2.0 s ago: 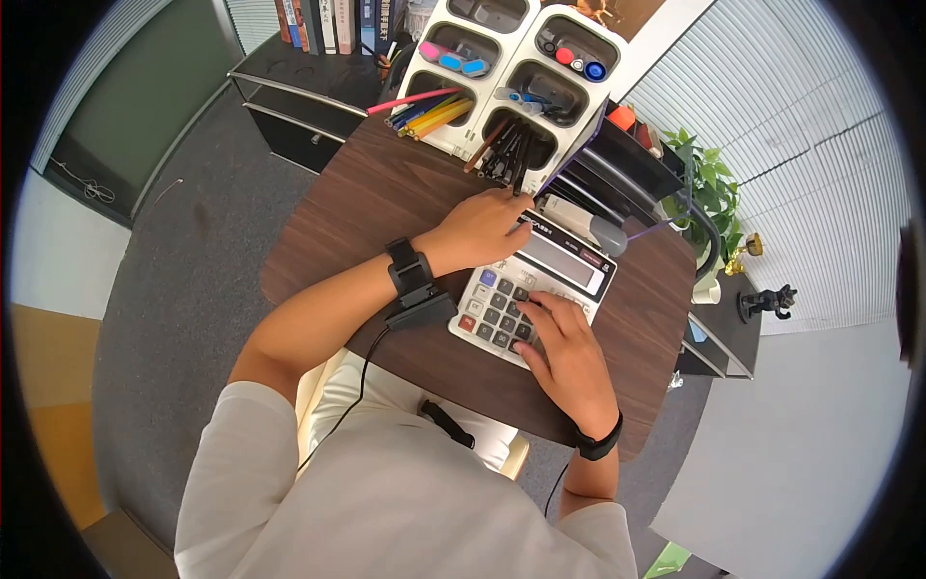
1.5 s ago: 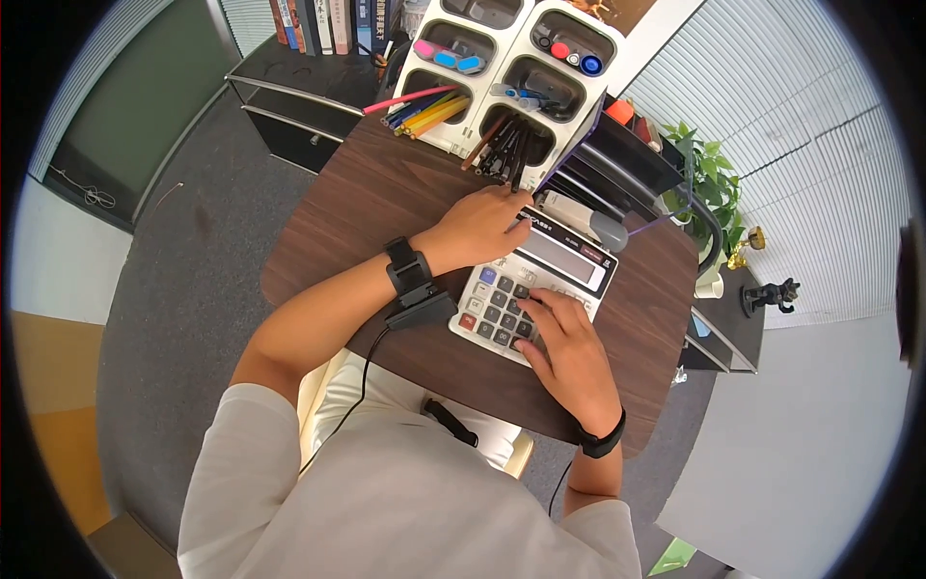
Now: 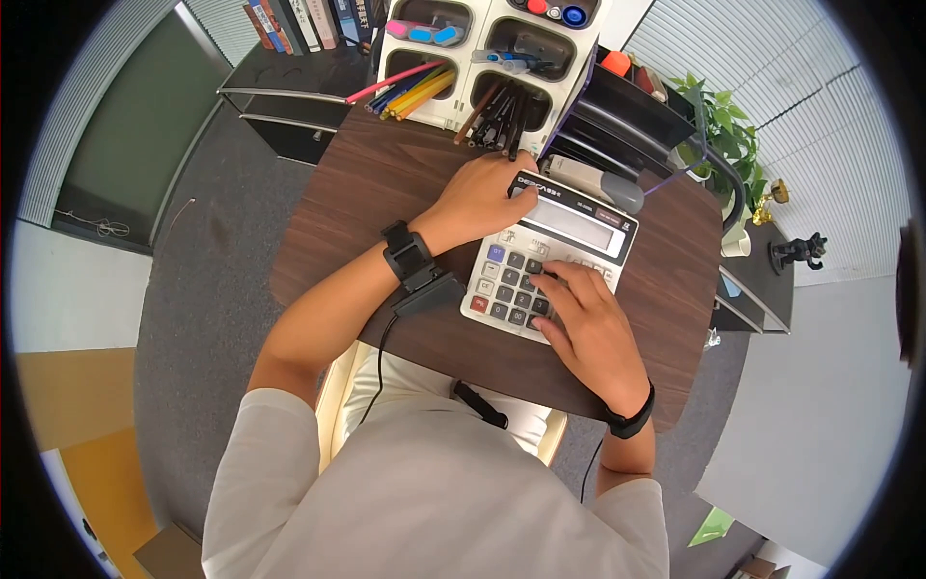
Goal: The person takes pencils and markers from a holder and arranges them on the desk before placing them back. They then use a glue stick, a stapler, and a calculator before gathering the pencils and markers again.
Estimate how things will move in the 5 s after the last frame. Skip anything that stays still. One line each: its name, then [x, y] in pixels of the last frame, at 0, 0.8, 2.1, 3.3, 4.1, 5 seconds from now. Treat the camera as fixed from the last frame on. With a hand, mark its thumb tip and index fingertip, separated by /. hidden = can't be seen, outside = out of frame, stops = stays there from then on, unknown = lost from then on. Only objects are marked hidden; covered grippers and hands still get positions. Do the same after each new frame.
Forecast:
right hand: [543, 322]/[542, 282] [547, 307]/[544, 286] [525, 339]/[543, 306] [507, 333]/[527, 298] [510, 349]/[531, 325] [484, 360]/[485, 319]

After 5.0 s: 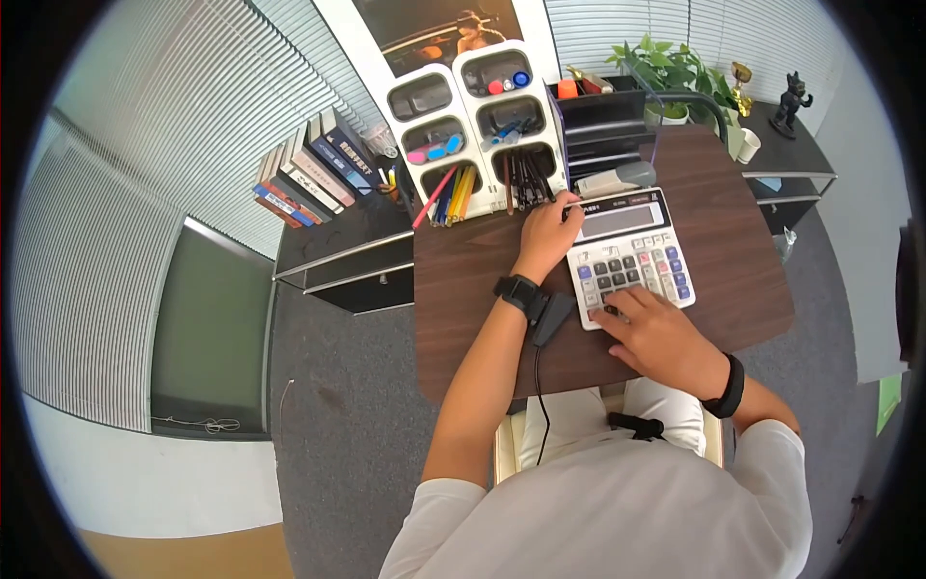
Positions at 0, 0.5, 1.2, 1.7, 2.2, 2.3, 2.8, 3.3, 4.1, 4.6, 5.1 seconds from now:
right hand: [617, 351]/[600, 318] [613, 342]/[605, 321] [629, 351]/[622, 329] [625, 348]/[610, 319] [624, 335]/[608, 307] [622, 332]/[607, 304] [609, 318]/[600, 301] [596, 329]/[593, 299] stops

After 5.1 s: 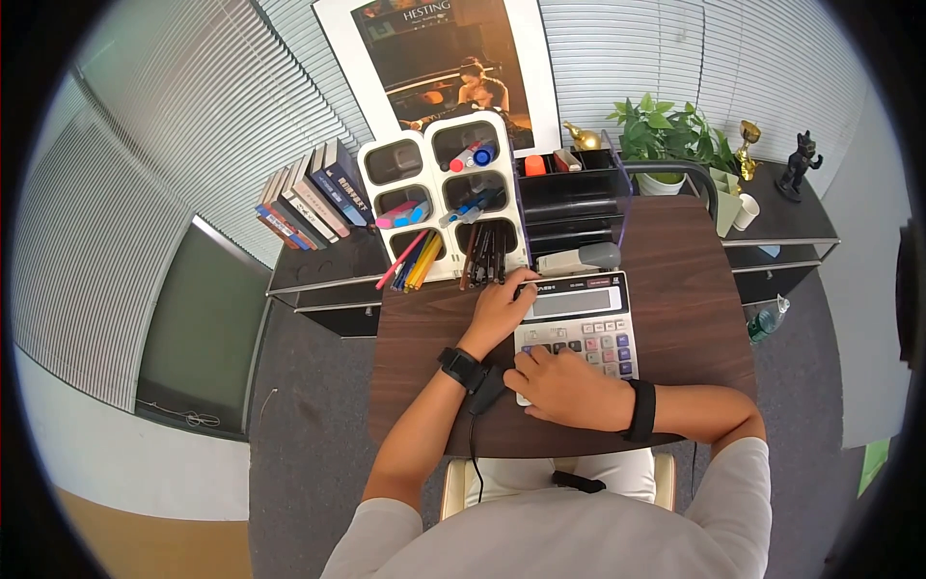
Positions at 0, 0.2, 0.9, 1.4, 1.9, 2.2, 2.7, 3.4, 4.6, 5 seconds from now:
right hand: [532, 408]/[528, 380] [532, 407]/[528, 381] [532, 408]/[529, 381] [531, 406]/[502, 360] [531, 406]/[501, 360] [532, 406]/[502, 360] [531, 399]/[503, 360] [533, 399]/[506, 360] [532, 408]/[527, 372] [533, 402]/[528, 373]

